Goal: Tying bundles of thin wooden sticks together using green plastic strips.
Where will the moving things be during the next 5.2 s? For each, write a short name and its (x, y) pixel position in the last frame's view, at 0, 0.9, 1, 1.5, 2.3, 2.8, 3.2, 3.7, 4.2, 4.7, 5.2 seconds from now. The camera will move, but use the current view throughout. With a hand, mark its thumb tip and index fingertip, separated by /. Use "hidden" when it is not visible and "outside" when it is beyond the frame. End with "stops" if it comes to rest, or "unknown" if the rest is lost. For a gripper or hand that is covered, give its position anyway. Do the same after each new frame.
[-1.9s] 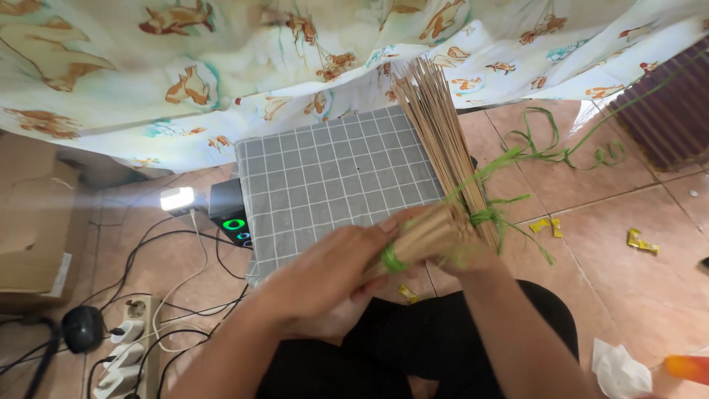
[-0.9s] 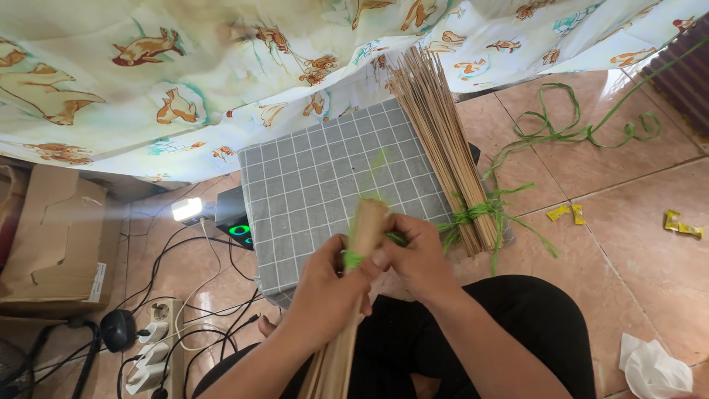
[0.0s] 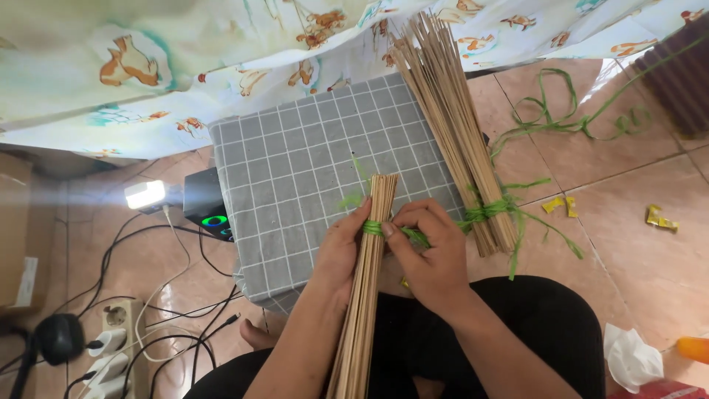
bundle of thin wooden sticks: (363, 305) (368, 314) (369, 314) (375, 317) (366, 329) (356, 328) (354, 324) (365, 327) (367, 329) (367, 329) (362, 323)
green plastic strip: (373, 227) (367, 230) (369, 230) (379, 233) (376, 240) (373, 243) (371, 249) (396, 229) (389, 224) (390, 214) (363, 222)
left hand: (366, 199)/(382, 222) (342, 211)/(357, 214) (338, 213)/(356, 220) (344, 217)/(361, 230) (384, 244)/(379, 227) (348, 217)/(348, 238) (355, 212)/(370, 232) (366, 230)/(385, 234) (372, 235)/(376, 227) (366, 231)/(376, 223) (367, 240)/(373, 240)
right hand: (386, 224)/(391, 233) (377, 220)/(384, 230) (377, 221)/(386, 235) (384, 222)/(391, 234) (375, 231)/(359, 224) (358, 245)/(354, 238) (362, 252)/(350, 247) (380, 229)/(377, 223) (375, 221)/(370, 217) (381, 212)/(380, 205) (379, 224)/(373, 191)

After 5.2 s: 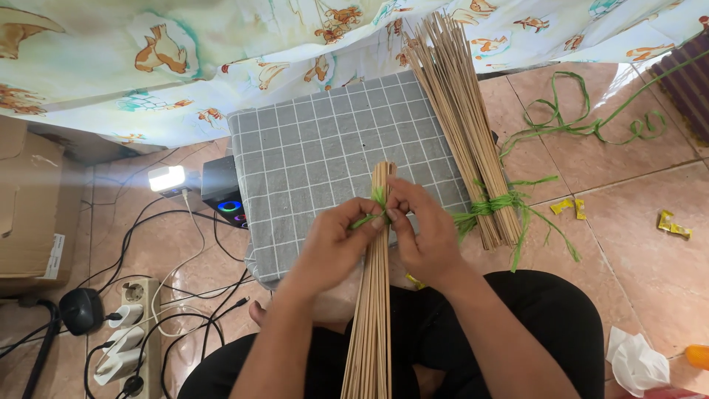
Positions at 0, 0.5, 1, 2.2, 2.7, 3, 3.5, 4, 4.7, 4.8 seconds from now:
bundle of thin wooden sticks: (373, 297) (369, 297) (367, 294) (520, 123) (441, 133) (420, 121) (426, 133) stops
green plastic strip: (377, 205) (369, 207) (375, 217) (555, 312) (439, 249) (415, 244) (429, 233) (446, 219) stops
left hand: (380, 223)/(385, 223) (374, 212)/(378, 213) (369, 204)/(364, 214) (292, 199)/(303, 186) (328, 217)/(317, 206) (328, 223)/(319, 216) (227, 226)/(221, 226) (235, 233)/(236, 234) (218, 205)/(215, 210) (262, 210)/(262, 209)
right hand: (392, 208)/(388, 175) (382, 216)/(378, 209) (399, 220)/(409, 236) (564, 277)/(593, 227) (455, 225)/(449, 200) (434, 188)/(429, 186) (395, 200)/(401, 181) (389, 201)/(394, 180) (429, 187)/(435, 170) (463, 171)/(473, 159)

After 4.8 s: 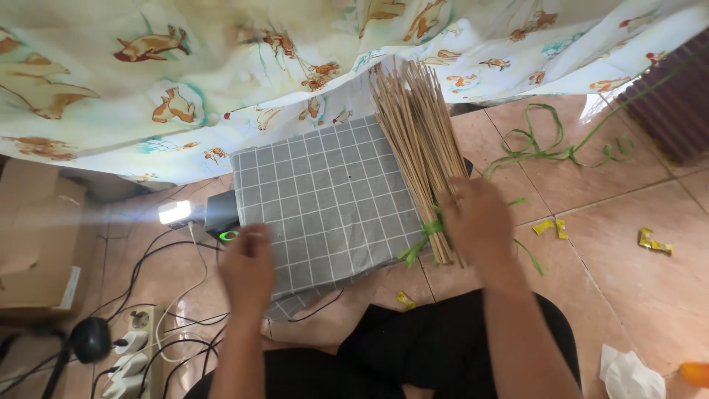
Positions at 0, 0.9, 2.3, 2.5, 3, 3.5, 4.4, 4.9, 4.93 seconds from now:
bundle of thin wooden sticks: (441, 155) (398, 217) (161, 198) (185, 190) (237, 191) (250, 209) (184, 202) (122, 262) (120, 264)
green plastic strip: hidden (429, 309) (323, 264) (327, 264) (354, 267) (338, 289) (342, 279) (330, 242) (332, 238)
left hand: (261, 234)/(261, 233) (368, 247)/(375, 228) (276, 217)/(273, 210) (273, 212)/(279, 212) (309, 221)/(307, 220) (301, 223)/(298, 219) (283, 222)/(282, 214) (188, 230)/(185, 225) (184, 231)/(180, 225)
right hand: (439, 198)/(450, 187) (439, 279)/(427, 253) (325, 309)/(317, 304) (334, 271)/(323, 257) (354, 253)/(359, 246) (384, 298)/(352, 273) (325, 293)/(324, 256) (405, 209)/(394, 198) (413, 202)/(403, 191)

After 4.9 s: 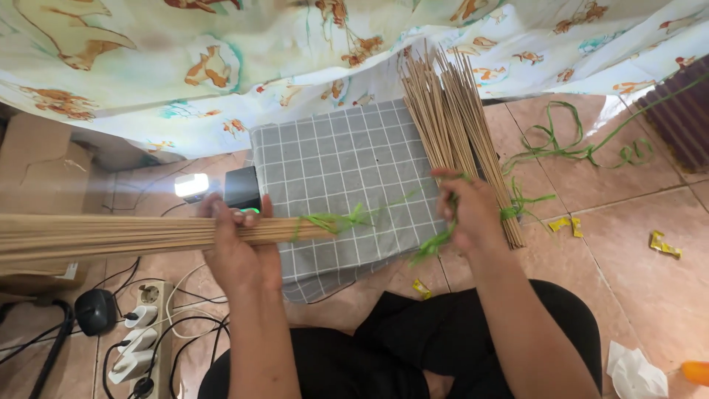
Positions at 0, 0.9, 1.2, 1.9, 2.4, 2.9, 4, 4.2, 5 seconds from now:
bundle of thin wooden sticks: (144, 235) (246, 159) (307, 185) (286, 178) (302, 192) (309, 184) (295, 183) stops
bundle of thin wooden sticks: (483, 151) (483, 151) (483, 151) (483, 151) (483, 151) (483, 151) (506, 137) (552, 151) (231, 178)
green plastic strip: (352, 218) (398, 180) (381, 175) stops
green plastic strip: (510, 211) (510, 211) (510, 211) (510, 211) (510, 211) (510, 211) (536, 198) (589, 210) (375, 265)
left hand: (212, 202)/(207, 196) (302, 207)/(300, 199) (343, 226)/(347, 225) (295, 204)/(269, 186) (321, 220)/(279, 192) (309, 220)/(284, 199) (321, 207)/(302, 188) (323, 205)/(305, 188) (322, 201)/(335, 180)
right hand: (446, 183)/(435, 171) (454, 163)/(460, 134) (392, 254)/(394, 227) (328, 293)/(346, 242) (348, 296)/(351, 240) (324, 323)/(340, 237) (531, 208)/(545, 177) (570, 228)/(608, 190) (396, 264)/(395, 205)

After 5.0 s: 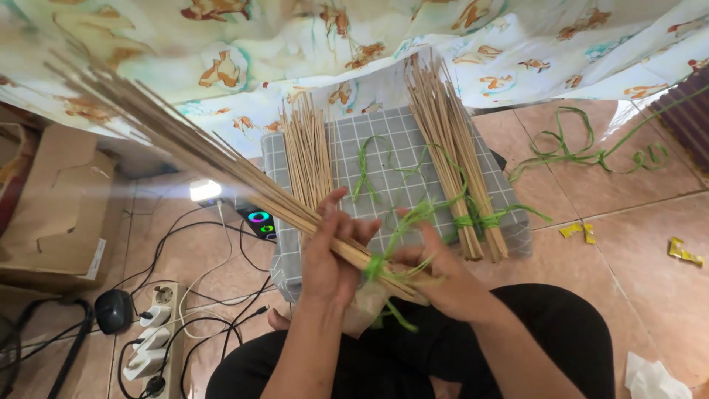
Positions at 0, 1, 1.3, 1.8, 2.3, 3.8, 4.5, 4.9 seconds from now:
bundle of thin wooden sticks: (249, 183) (242, 169) (240, 182) (246, 183) (222, 199) (158, 242) (215, 212) (206, 222)
green plastic strip: (379, 266) (360, 279) (366, 295) (363, 287) (388, 281) (335, 236) (382, 256) (384, 251)
left hand: (332, 208)/(344, 189) (339, 219)/(344, 211) (342, 223)/(350, 219) (320, 210)/(326, 209) (290, 211)/(318, 222) (215, 215)/(232, 213) (301, 211)/(324, 210) (257, 211)/(276, 209)
right hand: (402, 270)/(401, 213) (378, 294)/(376, 282) (377, 295)/(367, 271) (384, 343)/(410, 331) (419, 236)/(395, 226) (613, 201)/(614, 187) (378, 270)/(376, 246) (406, 251)/(397, 248)

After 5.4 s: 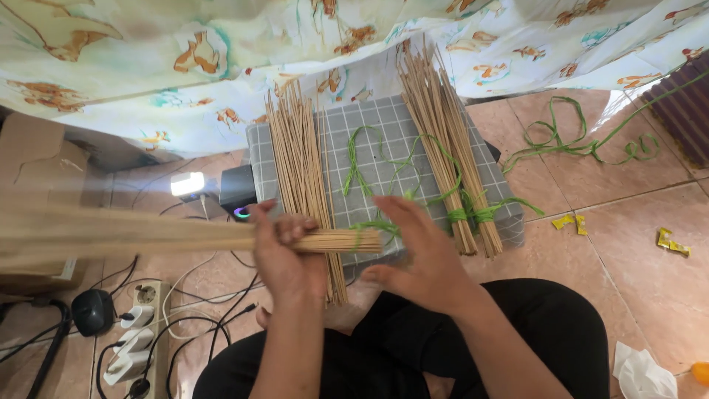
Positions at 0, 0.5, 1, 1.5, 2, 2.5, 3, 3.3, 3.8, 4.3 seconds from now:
bundle of thin wooden sticks: (177, 235) (150, 261) (170, 217) (347, 216) (311, 184) (314, 180) (325, 179) stops
green plastic strip: (374, 229) (417, 202) (399, 163) (405, 154) stops
left hand: (244, 213)/(264, 209) (192, 225)/(212, 221) (241, 208)/(261, 211) (373, 243)/(374, 237) (325, 204)/(295, 181) (329, 207)/(294, 168) (347, 200)/(304, 173) (325, 205)/(310, 193) (345, 222)/(329, 191) (365, 226)/(339, 194)
right hand: (358, 278)/(374, 202) (413, 166)/(415, 159) (424, 168)/(439, 138) (363, 311)/(367, 267) (380, 276)/(394, 226) (379, 281)/(398, 219) (375, 279)/(375, 231) (363, 277)/(367, 236) (358, 269)/(350, 240) (454, 218)/(459, 205)

